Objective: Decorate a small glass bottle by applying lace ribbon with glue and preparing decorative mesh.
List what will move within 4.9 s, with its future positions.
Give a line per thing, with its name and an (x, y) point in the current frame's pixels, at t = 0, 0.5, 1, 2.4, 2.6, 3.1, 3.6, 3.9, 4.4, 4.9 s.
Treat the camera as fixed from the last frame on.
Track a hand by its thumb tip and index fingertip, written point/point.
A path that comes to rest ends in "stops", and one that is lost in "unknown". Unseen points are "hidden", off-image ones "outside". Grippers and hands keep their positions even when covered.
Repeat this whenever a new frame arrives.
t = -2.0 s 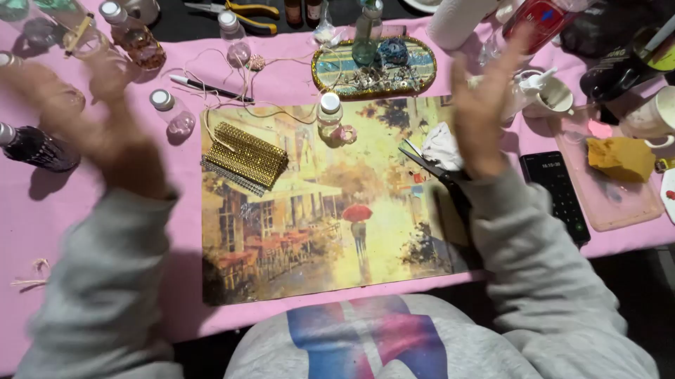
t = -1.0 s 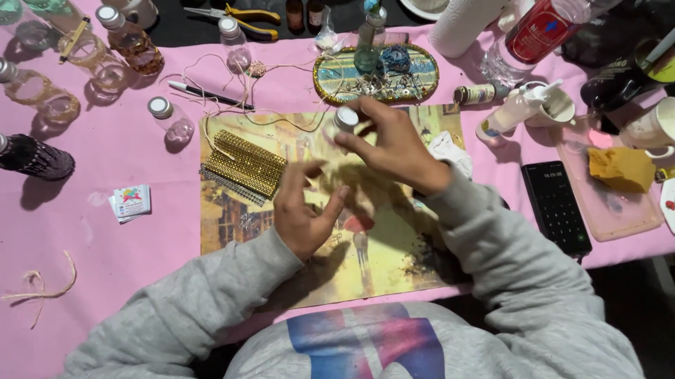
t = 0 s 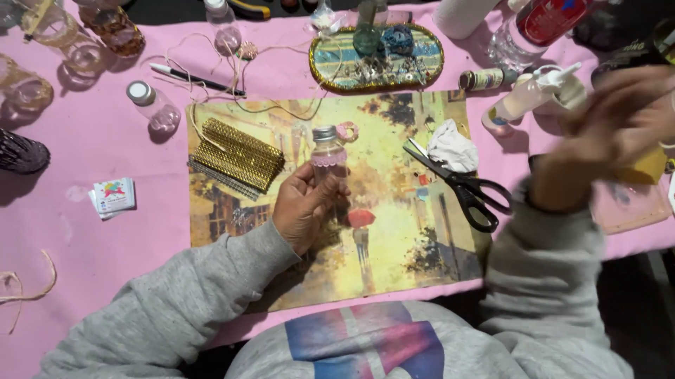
small glass bottle with silver cap and pink lace band: (329, 156) (342, 176) (336, 197) (336, 204) (339, 217) (337, 218) (323, 215) (325, 225) (332, 218) (338, 225)
translucent glue bottle with white nozzle and blue label: (519, 101) (525, 96) (471, 150) (546, 143) (561, 156) (466, 170) (386, 150) (368, 161) (474, 138) (501, 216)
left hand: (330, 179)/(338, 166) (349, 201)/(355, 175) (357, 226)/(351, 180) (353, 220)/(343, 178) (358, 233)/(351, 192) (351, 233)/(344, 194) (349, 236)/(332, 184) (347, 247)/(341, 199) (353, 234)/(340, 192) (357, 243)/(344, 201)
right hand: (569, 106)/(564, 85) (492, 99)/(568, 75) (424, 176)/(428, 153) (556, 182)/(594, 99) (578, 208)/(630, 93) (432, 207)/(440, 142) (371, 207)/(369, 144) (365, 210)/(355, 153) (535, 200)/(476, 103) (504, 258)/(457, 195)

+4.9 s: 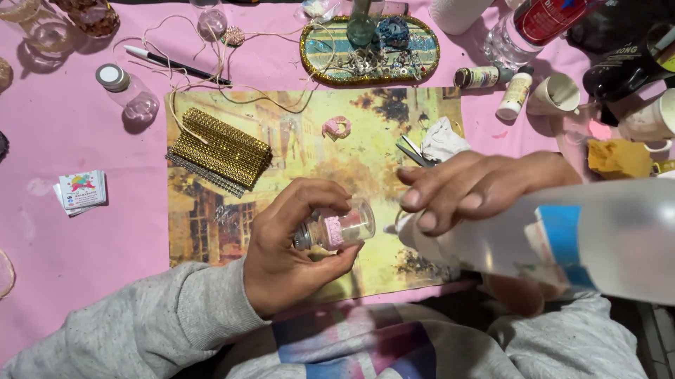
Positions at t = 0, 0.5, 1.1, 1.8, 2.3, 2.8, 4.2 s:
translucent glue bottle with white nozzle and blue label: (543, 240) (541, 249) (519, 249) (536, 237) (539, 221) (526, 181) (513, 235)
right hand: (515, 271)/(469, 205) (500, 310)/(475, 213) (467, 305)/(460, 212) (469, 287)/(476, 186) (488, 271)/(511, 178) (499, 240)/(510, 116) (469, 294)/(468, 201)

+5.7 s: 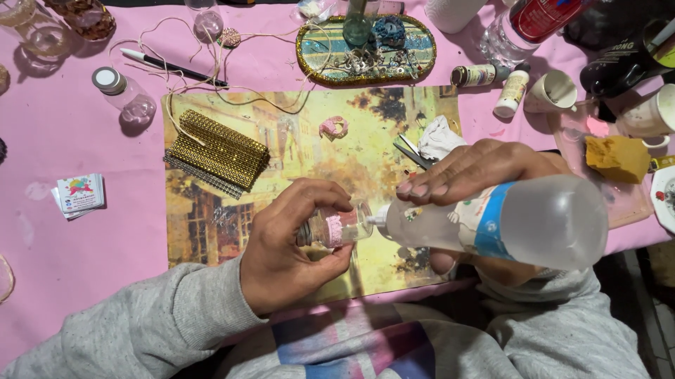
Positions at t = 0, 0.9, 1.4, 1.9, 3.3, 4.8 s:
small glass bottle with silver cap and pink lace band: (335, 227) (341, 234) (354, 243) (362, 239) (366, 244) (319, 208)
translucent glue bottle with white nozzle and blue label: (490, 221) (497, 207) (504, 193) (500, 195) (464, 139) (469, 205)
left hand: (348, 246)/(344, 207) (344, 257)/(350, 221) (350, 255)/(357, 242) (342, 267)/(361, 248) (351, 273)/(360, 273) (344, 222)/(312, 191)
right hand: (439, 263)/(455, 192) (445, 254)/(449, 184) (462, 250)/(457, 176) (449, 247)/(453, 174) (434, 185)/(444, 126) (420, 249)/(438, 168)

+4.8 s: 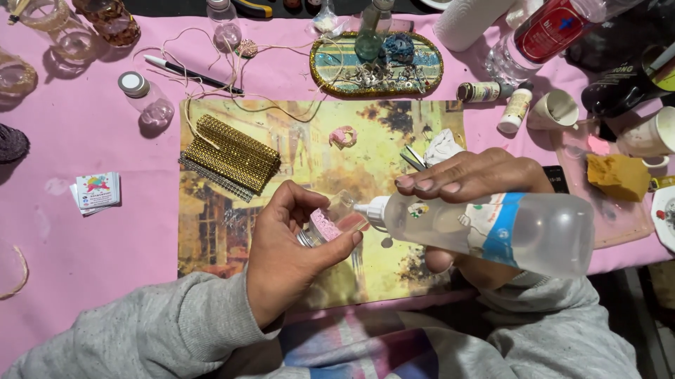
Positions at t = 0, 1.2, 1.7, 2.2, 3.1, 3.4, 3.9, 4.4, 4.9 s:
translucent glue bottle with white nozzle and blue label: (483, 226) (455, 225) (449, 224) (448, 230) (441, 222) (452, 226) (459, 230) (467, 232) (471, 236)
left hand: (355, 237)/(324, 205) (353, 235)/(319, 207) (353, 237)/(320, 207) (352, 235)/(319, 208) (352, 236)/(322, 209) (348, 231)/(318, 204) (349, 227)/(322, 203) (347, 223)/(327, 206) (339, 217)/(332, 207)
right hand: (433, 268)/(453, 190) (398, 261)/(421, 193) (396, 256)/(417, 197) (392, 257)/(416, 200) (387, 250)/(412, 193) (398, 257)/(422, 198) (400, 260)/(426, 198) (404, 260)/(430, 197) (410, 263)/(431, 202)

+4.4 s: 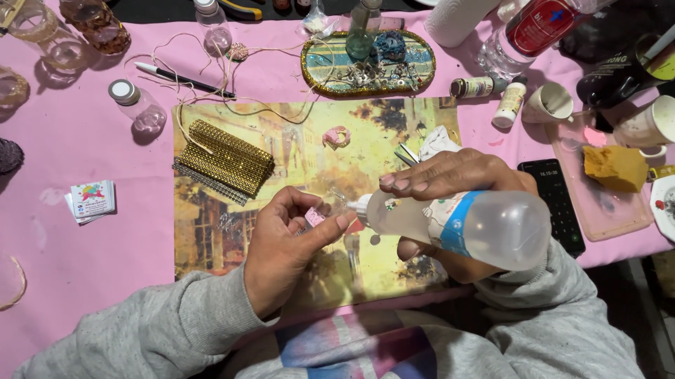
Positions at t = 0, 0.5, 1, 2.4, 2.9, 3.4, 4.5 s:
small glass bottle with silver cap and pink lace band: (322, 213) (325, 216) (330, 224) (327, 222) (330, 225) (337, 225) (325, 205)
translucent glue bottle with white nozzle and blue label: (456, 223) (459, 227) (463, 226) (467, 239) (463, 230) (511, 173) (481, 89)
left hand: (341, 220)/(321, 204) (332, 214)/(326, 204) (326, 204)/(334, 217) (317, 194)/(350, 218) (321, 199)/(347, 218) (333, 212)/(337, 215) (326, 206)/(322, 191)
right hand: (396, 253)/(417, 189) (401, 256)/(419, 194) (401, 256)/(429, 188) (402, 266)/(428, 201) (400, 259)/(426, 195) (468, 200)/(495, 130) (458, 103)/(460, 99)

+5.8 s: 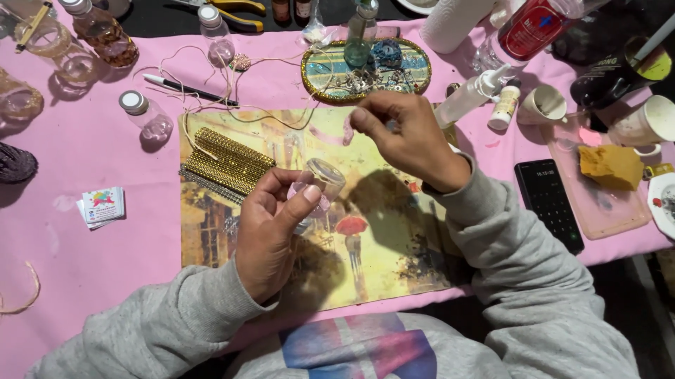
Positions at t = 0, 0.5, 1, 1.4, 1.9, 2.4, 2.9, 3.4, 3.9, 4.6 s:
strip of pink lace ribbon: (349, 128) (377, 171) (374, 183) (368, 188) (367, 172) (372, 158) (372, 161) (380, 150) (362, 176) (344, 197)
left hand: (311, 192)/(308, 178) (309, 193)/(308, 179) (305, 189)/(300, 171) (305, 189)/(301, 172) (310, 192)/(304, 173) (336, 218)/(307, 184) (337, 217)/(305, 174) (339, 217)/(314, 178) (332, 209)/(306, 180) (338, 215)/(297, 178)
right hand: (352, 116)/(355, 126) (357, 140)/(381, 154) (389, 163)/(379, 151) (376, 183)/(366, 175) (374, 178)/(370, 176) (382, 164)/(376, 163) (382, 165)/(374, 163) (389, 155)/(382, 151) (376, 179)/(371, 175) (353, 200)/(352, 191)

